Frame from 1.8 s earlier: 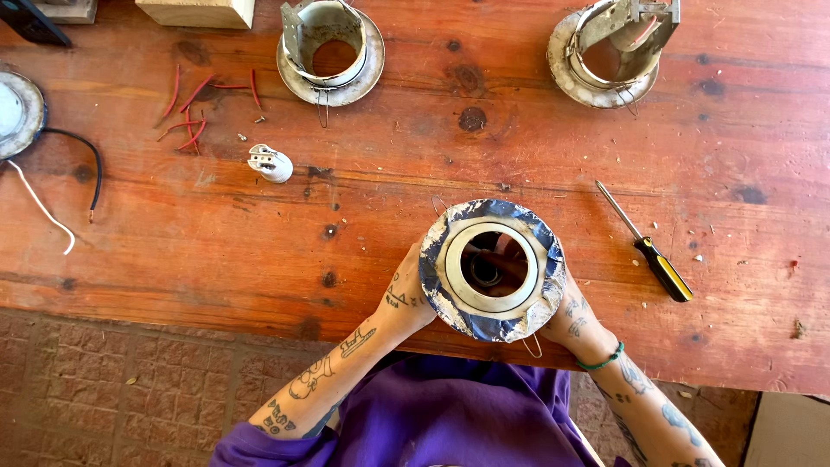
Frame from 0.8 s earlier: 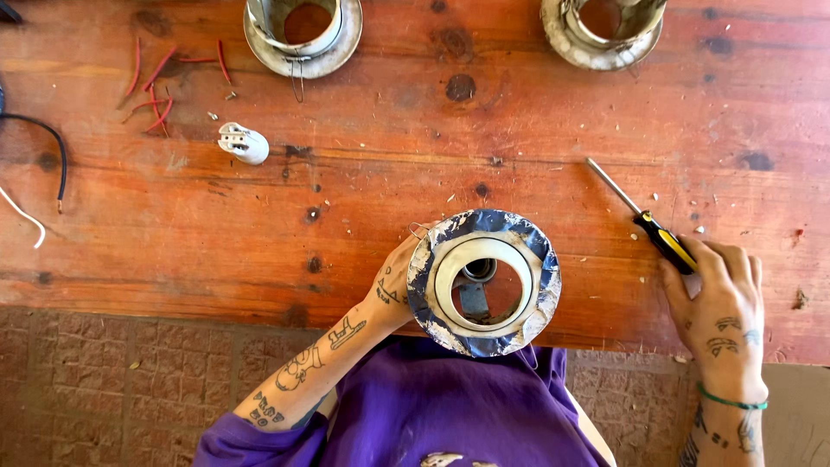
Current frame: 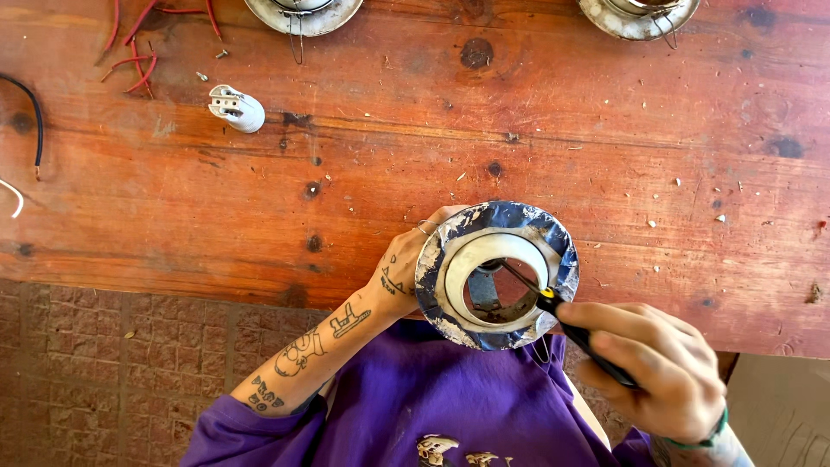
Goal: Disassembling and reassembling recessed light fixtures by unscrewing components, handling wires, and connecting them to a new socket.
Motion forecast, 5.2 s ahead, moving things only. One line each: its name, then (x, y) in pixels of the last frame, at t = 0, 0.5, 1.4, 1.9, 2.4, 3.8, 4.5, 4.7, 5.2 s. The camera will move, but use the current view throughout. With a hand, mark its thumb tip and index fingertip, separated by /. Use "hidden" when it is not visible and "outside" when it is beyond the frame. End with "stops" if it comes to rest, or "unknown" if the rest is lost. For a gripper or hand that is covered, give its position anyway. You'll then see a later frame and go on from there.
black and yellow screwdriver: (555, 305) (538, 297) (527, 281) (527, 288) (528, 279) (536, 299) (532, 263) (536, 247) (509, 261)
left hand: (464, 263)/(478, 236) (465, 265)/(478, 238) (460, 267)/(473, 233) (464, 269)/(474, 235) (463, 267)/(474, 235) (474, 285)/(480, 238) (475, 274)/(473, 231) (472, 277)/(472, 233) (466, 266)/(461, 245)
right hand: (591, 362)/(601, 329) (555, 350)/(570, 322) (535, 323)/(550, 285) (538, 332)/(552, 296) (531, 318)/(552, 267) (547, 326)/(539, 285) (536, 304)/(536, 239) (513, 288)/(508, 251) (504, 299)/(529, 257)

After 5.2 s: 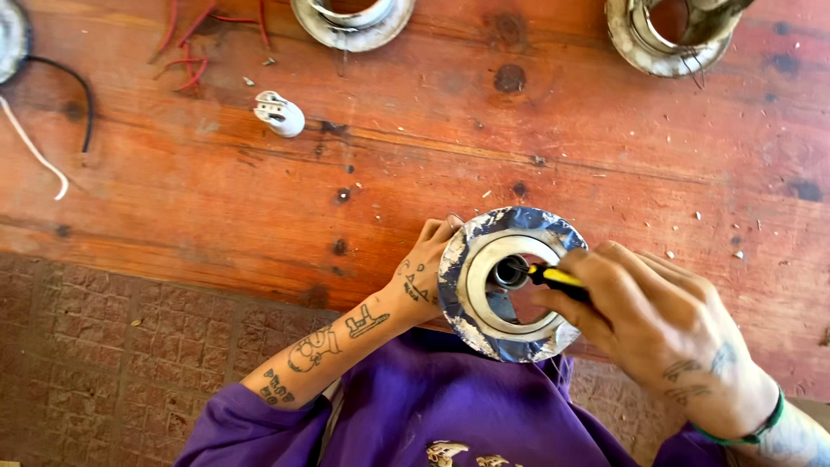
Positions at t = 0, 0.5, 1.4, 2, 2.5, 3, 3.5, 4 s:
black and yellow screwdriver: (542, 275) (543, 296) (554, 274) (574, 286) (550, 280) (548, 269) (539, 269) (559, 290)
left hand: (488, 279)/(484, 258) (479, 280)/(478, 263) (494, 295)/(494, 261) (481, 296)/(485, 266) (480, 296)/(491, 261) (476, 297)/(488, 262) (487, 292)/(484, 266) unknown
right hand: (532, 312)/(562, 272) (589, 336)/(555, 299) (556, 319)/(572, 262) (583, 331)/(593, 295) (558, 320)/(571, 296) (546, 317)/(572, 282) (536, 298)/(564, 235) (523, 308)/(616, 312)

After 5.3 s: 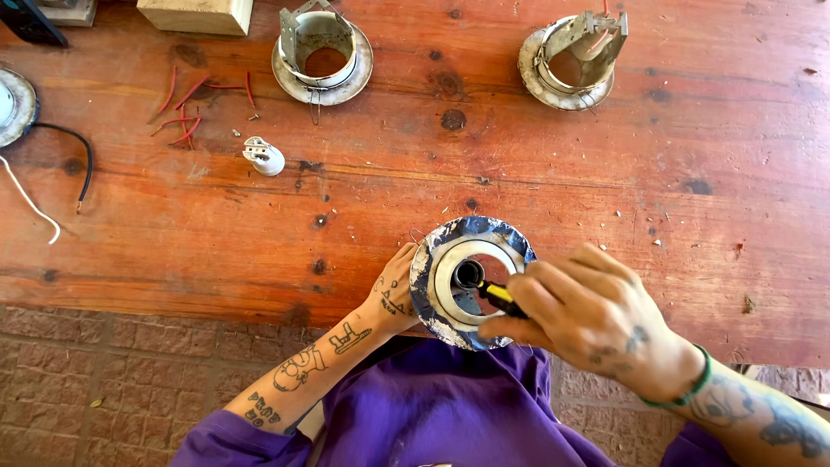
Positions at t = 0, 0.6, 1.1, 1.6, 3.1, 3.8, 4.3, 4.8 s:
black and yellow screwdriver: (492, 292) (494, 284) (491, 286) (494, 280) (511, 283) (486, 287) (497, 278) (495, 274)
right hand: (477, 329)/(507, 294) (503, 320)/(487, 262) (550, 305)/(492, 305) (464, 308)/(542, 289) (567, 314)/(540, 294) (520, 341)/(494, 322) (534, 315)/(517, 293) (529, 312)/(502, 290)

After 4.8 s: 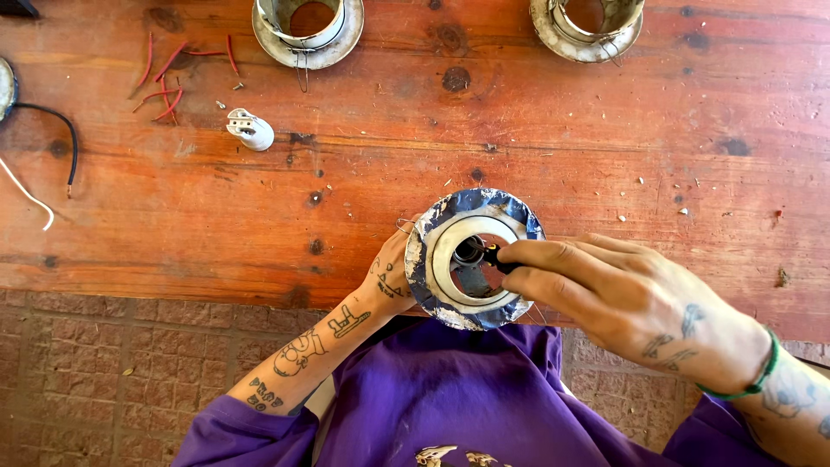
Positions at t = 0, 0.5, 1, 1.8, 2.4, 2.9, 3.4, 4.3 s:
recessed light fixture with chipped blue rim: hidden hidden hidden (468, 245) outside hidden outside (472, 229)
black and yellow screwdriver: (497, 258) (502, 248) (580, 251) (614, 250) hidden hidden hidden (604, 238)
right hand: (534, 300)/(505, 276) (493, 279)/(522, 239) (589, 275)/(567, 257) (514, 246)/(504, 244) unknown

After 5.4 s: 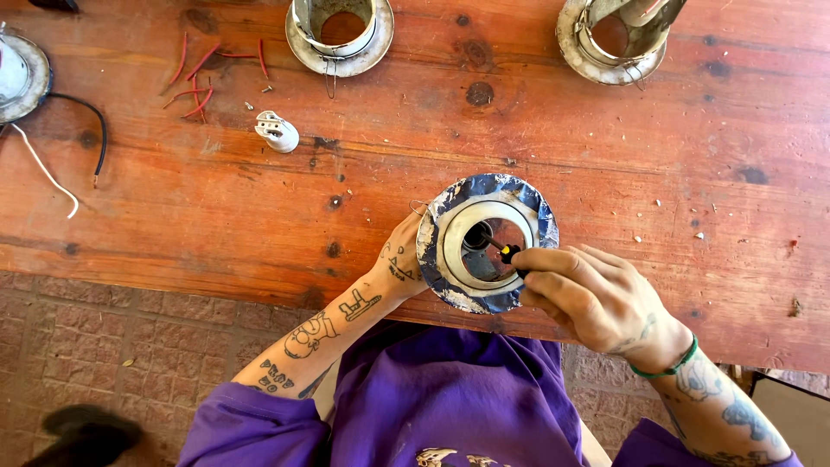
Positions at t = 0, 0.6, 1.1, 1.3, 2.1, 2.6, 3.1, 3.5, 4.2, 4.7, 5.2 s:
recessed light fixture with chipped blue rim: (486, 244) (487, 245) (493, 235) (484, 248) hidden hidden hidden hidden hidden hidden (466, 239)
black and yellow screwdriver: (512, 256) (518, 263) (535, 237) (524, 257) (523, 257) (498, 239) (494, 215) (486, 186) (477, 169) (491, 175) (482, 177)
right hand: (527, 292)/(535, 278) (533, 302)/(540, 293) (560, 242)/(567, 229) (541, 277)/(544, 264) (529, 284)/(545, 272) (481, 254)/(532, 238) (525, 215)/(490, 197) (521, 211)/(490, 170) (508, 214)/(464, 184) (479, 197)/(505, 169) (461, 196)/(503, 173)

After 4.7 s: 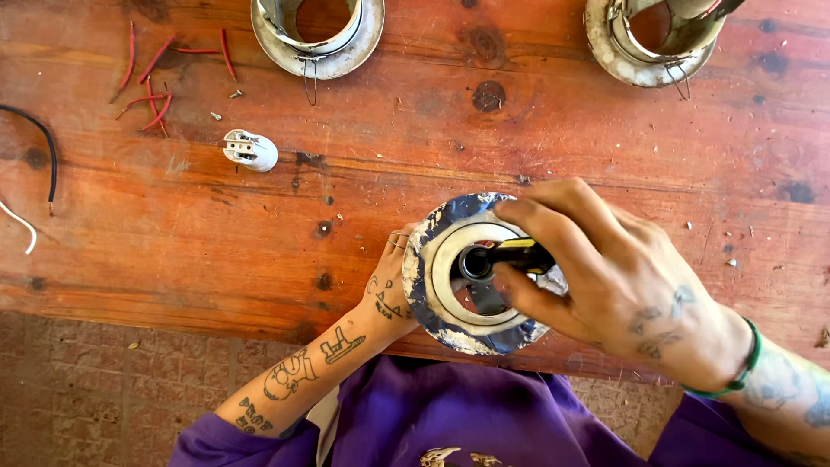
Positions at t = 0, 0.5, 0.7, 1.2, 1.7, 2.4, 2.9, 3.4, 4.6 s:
recessed light fixture with chipped blue rim: hidden (473, 270) (472, 274) (471, 274) (480, 271) (479, 273) (487, 289) (487, 268) (499, 243)
black and yellow screwdriver: (511, 253) (496, 246) hidden hidden hidden hidden (536, 351) (759, 281) (643, 315)
right hand: (495, 278)/(529, 247) (473, 280)/(527, 254) (449, 261)/(532, 272) (492, 257)/(457, 274) (499, 313)/(440, 274) (455, 302)/(503, 290) (514, 350)/(600, 372) (781, 323)/(818, 302) (504, 321)/(495, 310)

